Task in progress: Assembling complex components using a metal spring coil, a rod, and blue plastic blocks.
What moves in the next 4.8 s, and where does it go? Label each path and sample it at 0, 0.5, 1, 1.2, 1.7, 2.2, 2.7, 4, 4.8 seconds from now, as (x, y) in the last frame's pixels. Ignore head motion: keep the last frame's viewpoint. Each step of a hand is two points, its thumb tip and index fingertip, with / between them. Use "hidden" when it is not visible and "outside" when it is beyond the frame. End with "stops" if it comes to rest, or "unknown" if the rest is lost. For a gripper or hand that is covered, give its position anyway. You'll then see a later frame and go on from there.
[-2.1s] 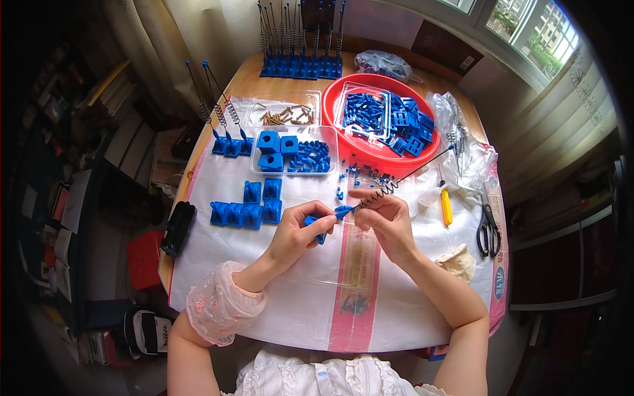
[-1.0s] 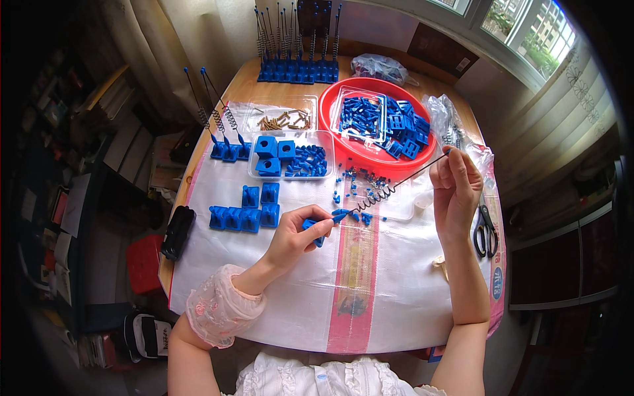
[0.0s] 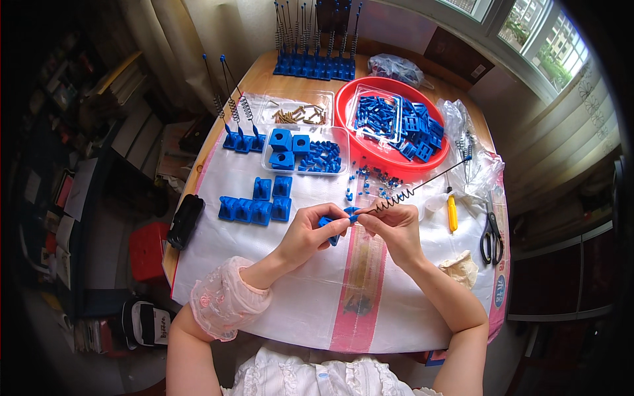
blue base assembly with spring rod and blue tip: (347, 215) (351, 226) (333, 203) (328, 203) (262, 178) (235, 163) (249, 157) (257, 154) (257, 154)
blue plastic base block: (280, 209) (280, 209) (280, 209) (280, 209) (280, 209) (280, 209) (280, 209) (281, 210) (333, 236)
left hand: (347, 222)/(350, 224) (359, 234)/(359, 224) (339, 211)/(339, 204) (331, 207)/(329, 201) (275, 188)/(261, 192) (244, 156)/(233, 161) (257, 153)/(246, 156) (278, 209)/(270, 198) (330, 230)/(333, 222)
right hand: (361, 218)/(357, 212) (364, 223)/(361, 218) (362, 221)/(358, 201) (353, 228)/(348, 208) (352, 226)/(345, 212) (351, 230)/(342, 220) (349, 235)/(340, 229) (345, 239)/(336, 234) (356, 220)/(347, 214)

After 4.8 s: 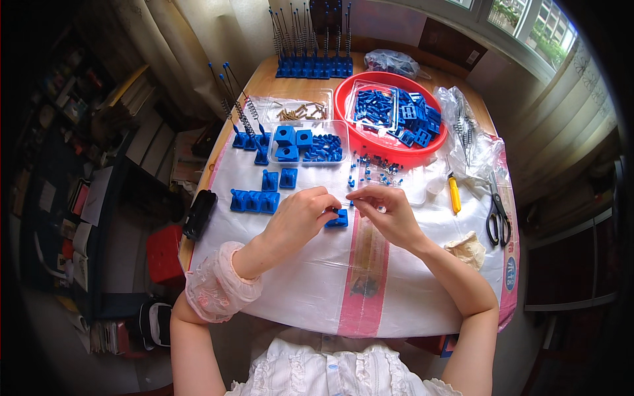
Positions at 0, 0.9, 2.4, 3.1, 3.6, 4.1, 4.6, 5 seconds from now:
black metal spring coil rod: hidden hidden (372, 201) (330, 195) (326, 192) (314, 188) (324, 195) (325, 195)
small white glue bottle: (435, 186) (435, 186) (435, 186) (436, 188) (462, 199) (477, 203) (468, 204) (467, 209)
left hand: (334, 214)/(336, 207) (337, 196)/(337, 191) (370, 225)/(378, 211) (342, 203)/(341, 197) (337, 196)/(335, 193) (322, 188)/(325, 190) (334, 196)/(335, 196) (335, 197)/(336, 196)
right hand: (358, 204)/(350, 198) (454, 141)/(452, 136) (402, 234)/(406, 230) (435, 196)/(445, 183) (455, 199)/(456, 188) (485, 197)/(475, 199) (477, 193)/(470, 202) (475, 200)/(469, 203)

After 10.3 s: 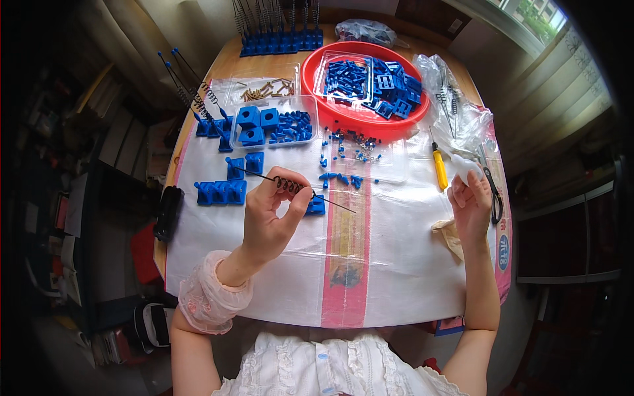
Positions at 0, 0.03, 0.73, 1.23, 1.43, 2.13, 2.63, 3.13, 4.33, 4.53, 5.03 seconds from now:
black metal spring coil rod: (293, 186) (293, 186) (342, 156) (348, 120) (357, 122) (363, 135) (369, 139) (380, 148) (439, 173) (441, 172) (447, 172)
small white glue bottle: (466, 169) (466, 168) (459, 167) (464, 165) (459, 163) (422, 156) stops
left hand: (306, 187)/(304, 183) (307, 189)/(304, 184) (357, 173)/(334, 167) (361, 139)/(351, 122) (369, 139)/(359, 123) (374, 149)/(362, 136) (378, 154)/(364, 144) (388, 164)/(375, 152) (325, 192)/(323, 182) (352, 187)/(353, 183) (360, 203)/(358, 199)
right hand: (473, 171)/(466, 170) (473, 171)/(468, 168) (456, 168)/(454, 158) (455, 166)/(461, 156) (449, 166)/(454, 158) (419, 161)/(429, 154) (441, 163)/(446, 161) (372, 183)/(371, 174) (414, 200)/(410, 193) (415, 199)/(412, 193) (420, 195)/(416, 190)

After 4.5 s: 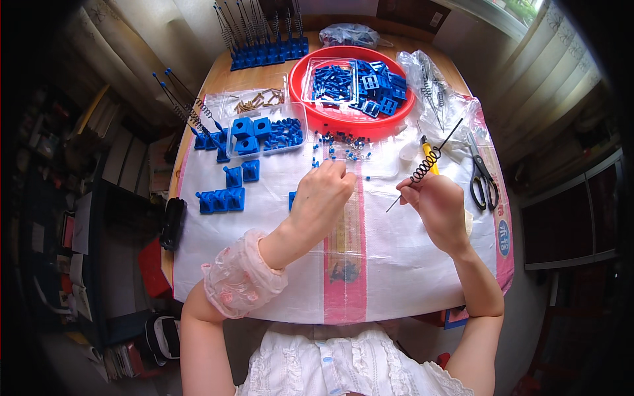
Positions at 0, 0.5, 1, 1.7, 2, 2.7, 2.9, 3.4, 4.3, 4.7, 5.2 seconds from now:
black metal spring coil rod: (426, 164) (432, 163) (449, 170) (460, 163) (461, 164) (450, 162) (449, 161) (454, 160) (452, 163) (451, 164) (458, 162)
tiny blue plastic end cap: hidden hidden (420, 267) hidden hidden hidden hidden hidden (354, 211) (351, 208) (354, 212)
left hand: (345, 189)/(345, 185) (353, 203)/(351, 200) (362, 252)/(362, 247) (417, 285)/(419, 278) (359, 239)/(354, 231) (362, 219)/(358, 214) (361, 221)/(358, 217) (358, 215)/(362, 216) (354, 213)/(359, 212) (350, 212)/(357, 207) (355, 216)/(357, 211)
right hand: (403, 193)/(400, 188) (408, 188)/(404, 185) (413, 184)/(413, 177) (424, 178)/(422, 171) (425, 179)/(422, 174) (415, 180)/(412, 175) (416, 178)/(413, 175) (419, 177)/(417, 174) (419, 180)/(415, 176) (418, 182)/(415, 177) (423, 177)/(419, 173)

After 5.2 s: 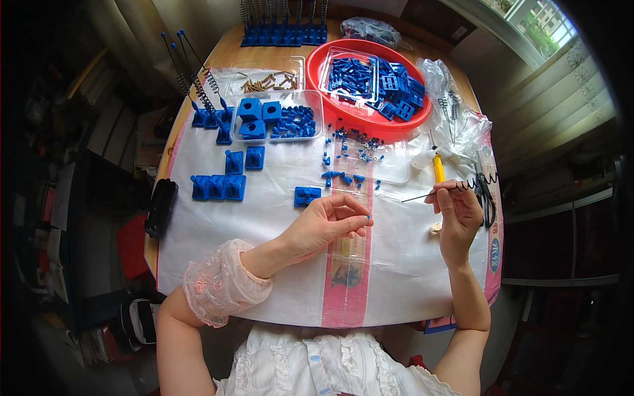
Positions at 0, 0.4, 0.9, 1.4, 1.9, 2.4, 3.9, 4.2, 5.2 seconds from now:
black metal spring coil rod: (477, 182) (472, 175) (462, 181) (465, 174) (454, 178) (449, 174) (447, 173) (442, 176) (426, 191)
right hand: (440, 191)/(437, 187) (430, 190)/(429, 182) (417, 192)/(417, 190) (419, 193)/(420, 189) (408, 198)/(410, 193) (402, 197)/(404, 190) (400, 197)/(401, 190) (400, 196)/(402, 196) (385, 208)/(388, 200)

